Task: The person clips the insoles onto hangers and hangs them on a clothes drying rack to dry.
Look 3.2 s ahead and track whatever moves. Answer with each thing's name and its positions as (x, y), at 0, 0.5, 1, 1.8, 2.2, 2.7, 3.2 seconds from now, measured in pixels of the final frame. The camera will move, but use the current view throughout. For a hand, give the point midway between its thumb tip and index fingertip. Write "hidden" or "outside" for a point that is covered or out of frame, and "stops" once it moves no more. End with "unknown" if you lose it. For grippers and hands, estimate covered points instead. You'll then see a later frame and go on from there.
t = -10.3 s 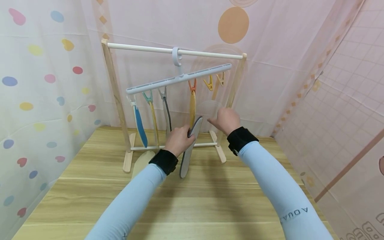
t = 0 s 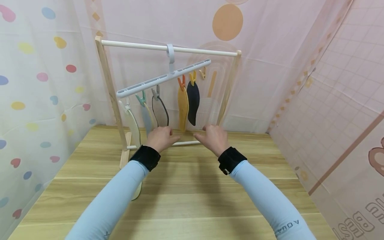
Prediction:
left hand: (167, 137) (161, 142) (155, 149) (145, 158) (139, 160) (141, 166) unknown
right hand: (190, 132) (190, 139) (190, 146) (194, 151) (194, 151) (197, 149) unknown

